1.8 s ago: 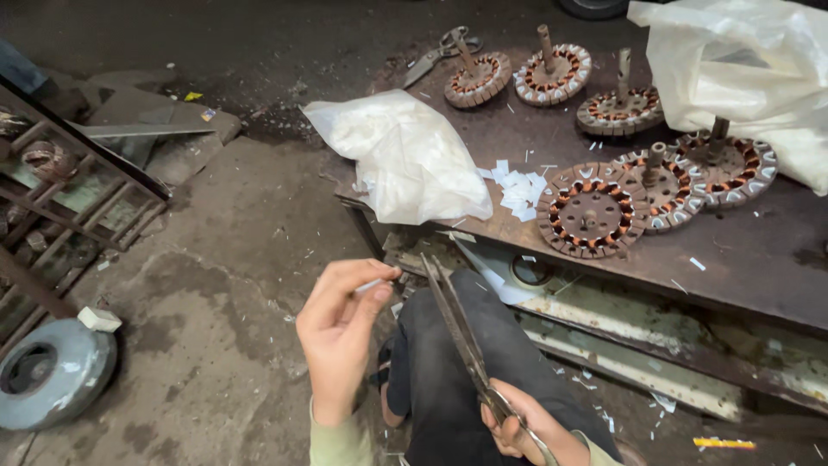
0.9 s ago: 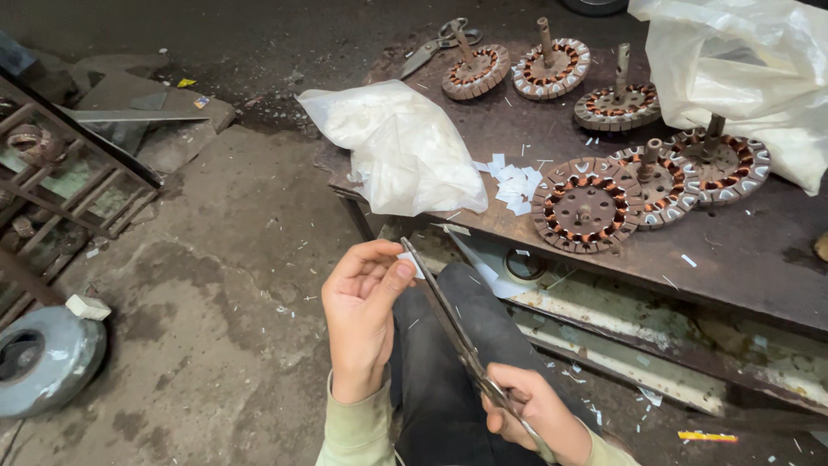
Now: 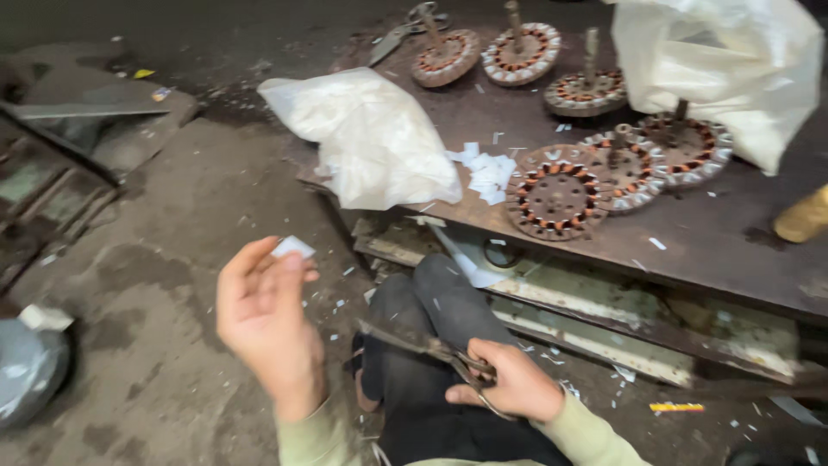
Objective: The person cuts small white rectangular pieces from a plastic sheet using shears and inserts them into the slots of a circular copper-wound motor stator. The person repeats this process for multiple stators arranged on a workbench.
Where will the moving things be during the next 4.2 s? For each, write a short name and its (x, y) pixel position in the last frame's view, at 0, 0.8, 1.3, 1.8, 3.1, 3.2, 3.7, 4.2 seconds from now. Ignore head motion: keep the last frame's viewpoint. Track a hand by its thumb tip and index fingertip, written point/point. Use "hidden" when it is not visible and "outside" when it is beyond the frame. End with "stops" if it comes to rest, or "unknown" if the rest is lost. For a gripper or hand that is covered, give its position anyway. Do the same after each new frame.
large metal shears: (437, 351) (458, 373) stops
small white plastic piece: (294, 249) (482, 282) (510, 294) (516, 296) (587, 195) (585, 195) stops
round copper-wound stator: (559, 194) (559, 194) (559, 194) (559, 194) (573, 200) stops
left hand: (296, 260)/(278, 243) (477, 290)/(475, 277) (503, 295)/(508, 291) (506, 288)/(492, 285) (548, 191)/(568, 173) (549, 192)/(566, 174) (552, 199)/(570, 182) (550, 201)/(566, 184)
right hand: (458, 404)/(484, 376) (494, 294)/(488, 279) (520, 297)/(515, 283) (521, 313)/(518, 285) (584, 206)/(594, 198) (584, 206)/(592, 197) (589, 203)/(598, 193) (587, 202)/(599, 185)

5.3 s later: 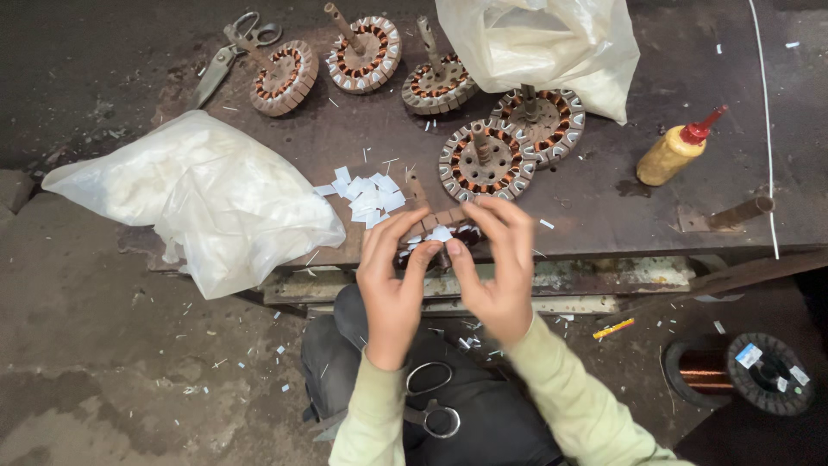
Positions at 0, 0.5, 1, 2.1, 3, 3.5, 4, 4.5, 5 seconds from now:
large metal shears: (409, 409) (409, 409) (409, 409) (409, 409) (409, 409) (408, 388) (417, 400) (406, 371) (439, 363)
round copper-wound stator: (441, 230) (451, 231) (447, 239) (458, 249) (439, 209) stops
small white plastic piece: hidden hidden hidden hidden hidden hidden hidden (225, 350) (337, 201)
left hand: (433, 243)/(422, 214) (444, 242)/(438, 217) (446, 255)/(434, 223) (455, 259)/(441, 234) (377, 198)/(386, 182) (374, 206)/(370, 192) (287, 297)/(284, 289) (202, 339)/(198, 318) (353, 190)/(348, 188)
right hand: (456, 242)/(466, 211) (461, 235)/(467, 237) (464, 246)/(463, 210) (469, 253)/(472, 227) (461, 231)/(475, 200) (425, 401)/(418, 394) (446, 393)/(449, 385) (395, 405)/(416, 405) (434, 402)/(445, 398)

